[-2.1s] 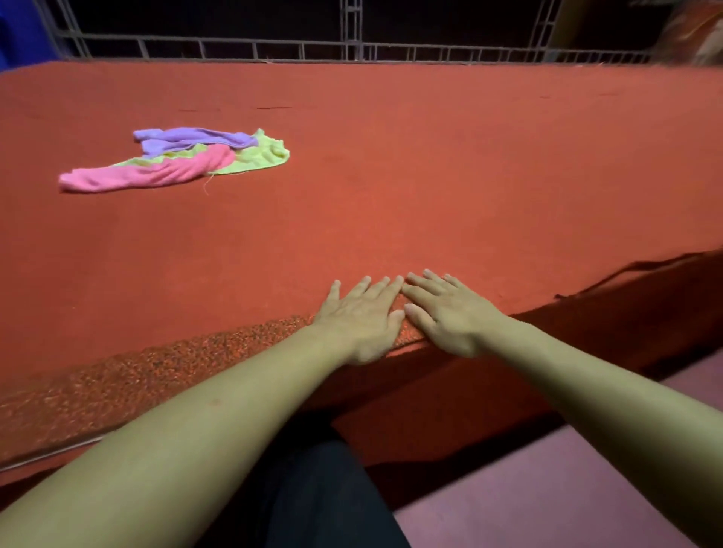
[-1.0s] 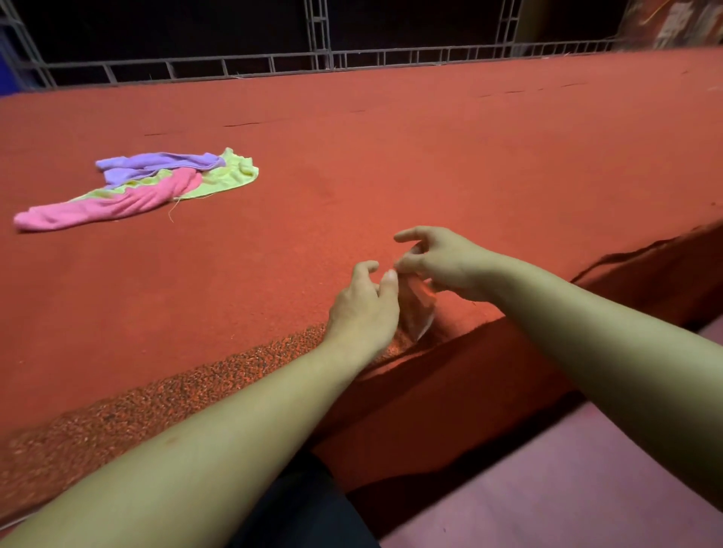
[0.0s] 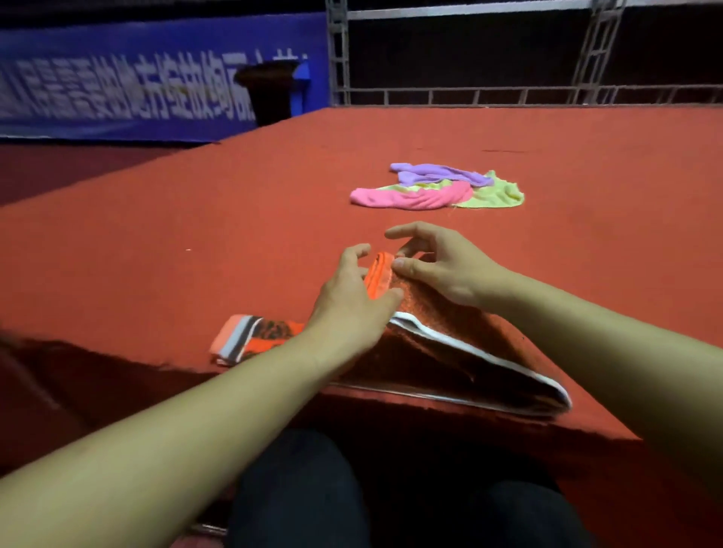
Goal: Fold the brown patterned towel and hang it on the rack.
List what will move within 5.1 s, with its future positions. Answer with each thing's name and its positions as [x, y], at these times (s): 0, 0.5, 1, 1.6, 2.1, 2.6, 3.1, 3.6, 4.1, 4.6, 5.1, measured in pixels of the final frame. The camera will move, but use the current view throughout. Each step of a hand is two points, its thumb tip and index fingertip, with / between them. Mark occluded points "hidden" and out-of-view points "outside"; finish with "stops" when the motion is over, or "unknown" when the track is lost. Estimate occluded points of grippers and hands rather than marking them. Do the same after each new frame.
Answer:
brown patterned towel: [441, 345] [301, 346] [306, 361] [307, 347] [355, 350] [383, 354] [332, 340] [169, 220] outside outside outside
left hand: [398, 288]/[371, 243] [232, 322]/[215, 287] [250, 314]/[252, 282] [294, 320]/[300, 284] [339, 344]/[350, 312] [390, 319]/[399, 293] [429, 308]/[431, 284] [107, 69]/[89, 26] outside outside outside
right hand: [392, 265]/[384, 238] [237, 304]/[231, 284] [260, 310]/[263, 287] [310, 326]/[306, 296] [377, 349]/[375, 319] [491, 337]/[460, 308] [446, 321]/[439, 276] [161, 85]/[147, 19] outside outside outside

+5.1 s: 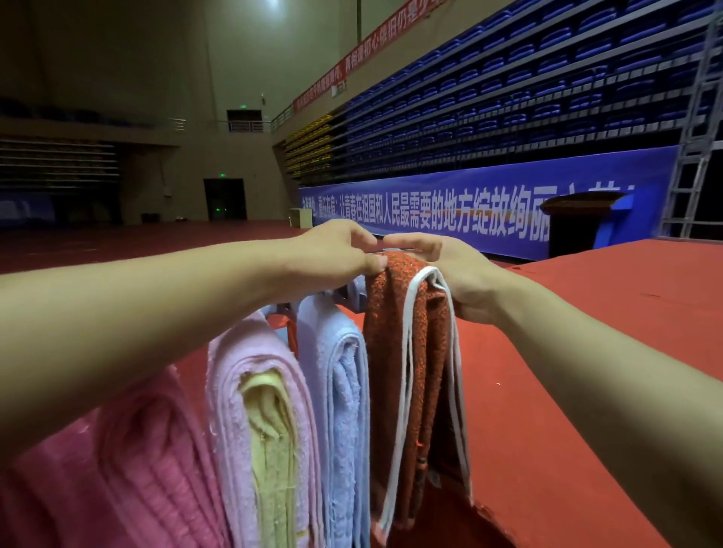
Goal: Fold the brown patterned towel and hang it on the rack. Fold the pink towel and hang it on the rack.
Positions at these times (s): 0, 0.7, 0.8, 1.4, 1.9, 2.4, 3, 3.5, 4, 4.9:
brown patterned towel: [412, 379] [390, 407] [392, 417] [396, 370] hidden hidden hidden hidden hidden hidden
left hand: [388, 256]/[381, 251] [370, 291]/[376, 270] [369, 294]/[372, 275] [653, 348]/[648, 321] outside outside outside outside outside outside
right hand: [390, 275]/[382, 248] [382, 283]/[375, 266] [385, 285]/[382, 271] outside/[717, 334] outside outside outside outside outside outside

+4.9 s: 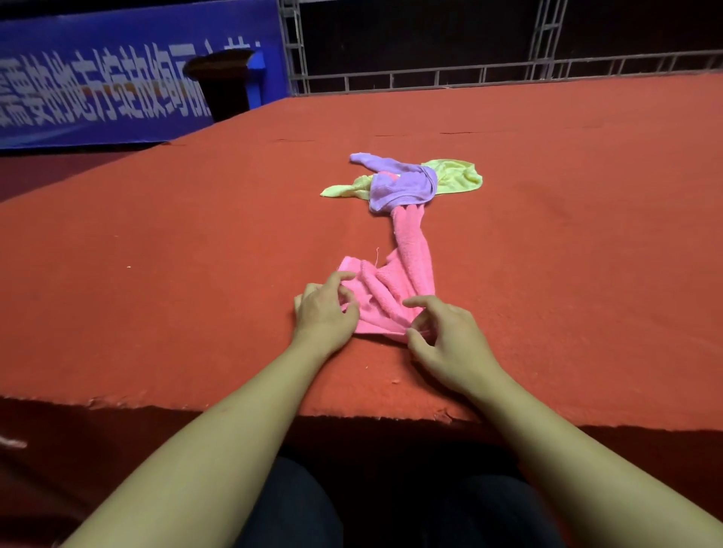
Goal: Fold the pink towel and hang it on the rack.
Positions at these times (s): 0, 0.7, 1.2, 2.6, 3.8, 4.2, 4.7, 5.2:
pink towel: [395, 285] [374, 287] [379, 285] [371, 285] [373, 282] [358, 258] [329, 273] [329, 273]
left hand: [349, 299]/[352, 276] [322, 312]/[306, 287] [336, 324]/[348, 284] [315, 218]/[313, 190] [246, 212]/[231, 197] [318, 340]/[308, 318] [203, 347]/[216, 337] [376, 264]/[378, 254]
right hand: [412, 332]/[400, 305] [353, 340]/[356, 307] [363, 329]/[367, 300] [403, 262]/[404, 229] [319, 194]/[320, 170] [335, 306]/[324, 280] [242, 375]/[223, 333] [424, 262]/[423, 244]

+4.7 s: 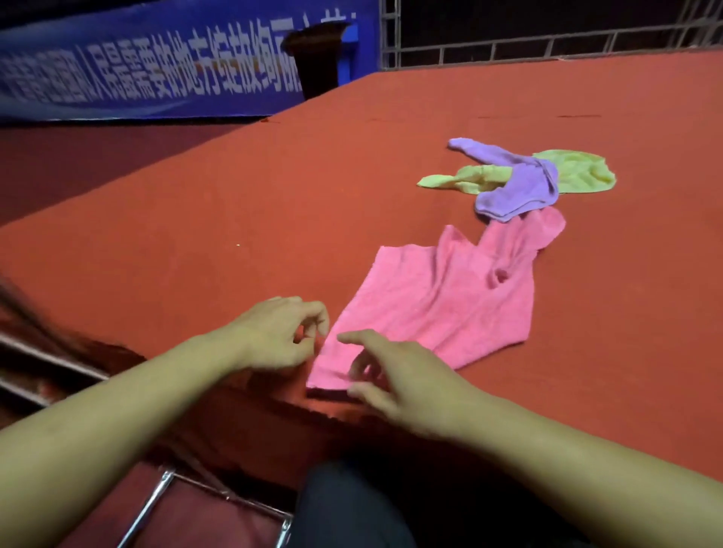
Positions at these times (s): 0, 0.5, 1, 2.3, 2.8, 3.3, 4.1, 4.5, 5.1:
pink towel: [452, 299] [452, 299] [442, 293] [633, 337] [689, 299] [649, 300] [586, 357] [620, 370] [656, 397]
left hand: [310, 343]/[323, 335] [495, 278]/[501, 268] [538, 289]/[514, 267] outside outside outside outside outside outside
right hand: [351, 384]/[335, 337] [550, 281]/[551, 260] [548, 259]/[542, 230] outside outside outside outside outside outside

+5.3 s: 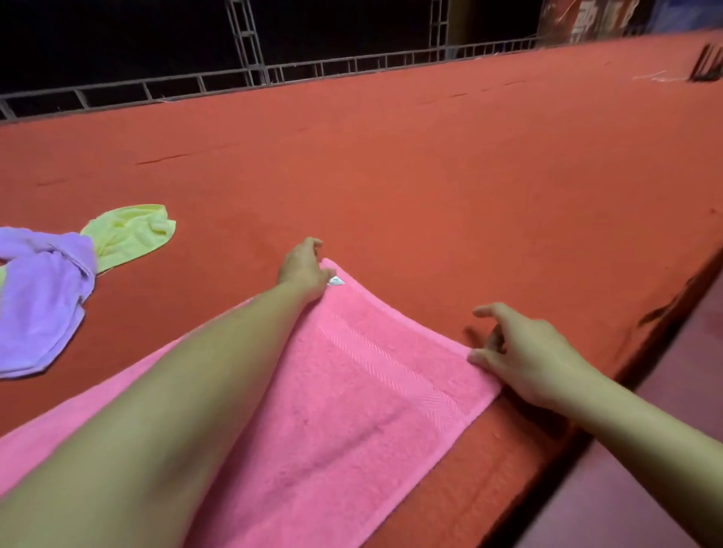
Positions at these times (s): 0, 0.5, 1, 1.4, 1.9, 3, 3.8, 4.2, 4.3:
pink towel: [305, 429] [234, 445] [234, 445] [234, 445] [214, 504] [165, 517] outside outside outside
left hand: [329, 267]/[320, 245] [288, 287]/[290, 269] outside outside outside outside outside outside outside
right hand: [467, 350]/[469, 309] [442, 363]/[436, 320] outside outside outside outside outside outside outside

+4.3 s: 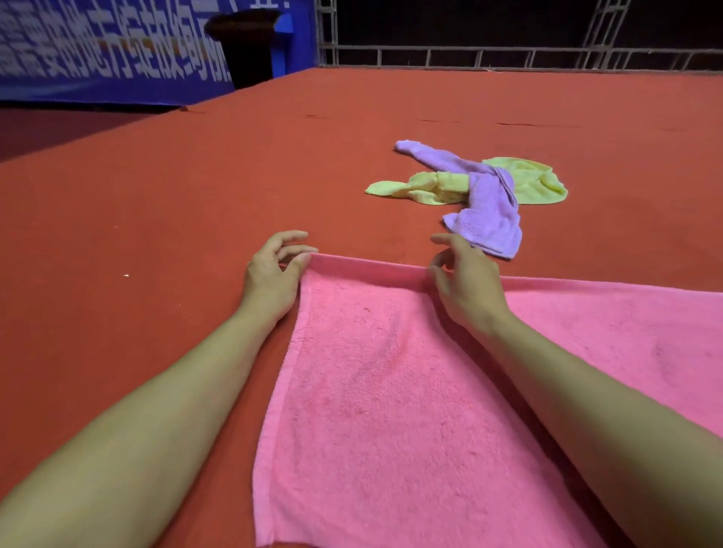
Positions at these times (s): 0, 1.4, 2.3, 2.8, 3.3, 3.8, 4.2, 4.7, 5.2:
pink towel: [463, 395] [609, 473] [656, 501] [656, 501] outside outside outside outside outside
left hand: [307, 257]/[308, 236] [263, 529]/[272, 506] [539, 443]/[558, 431] outside outside outside outside outside outside
right hand: [436, 270]/[430, 238] outside/[472, 504] [695, 505]/[678, 447] outside outside outside outside outside outside

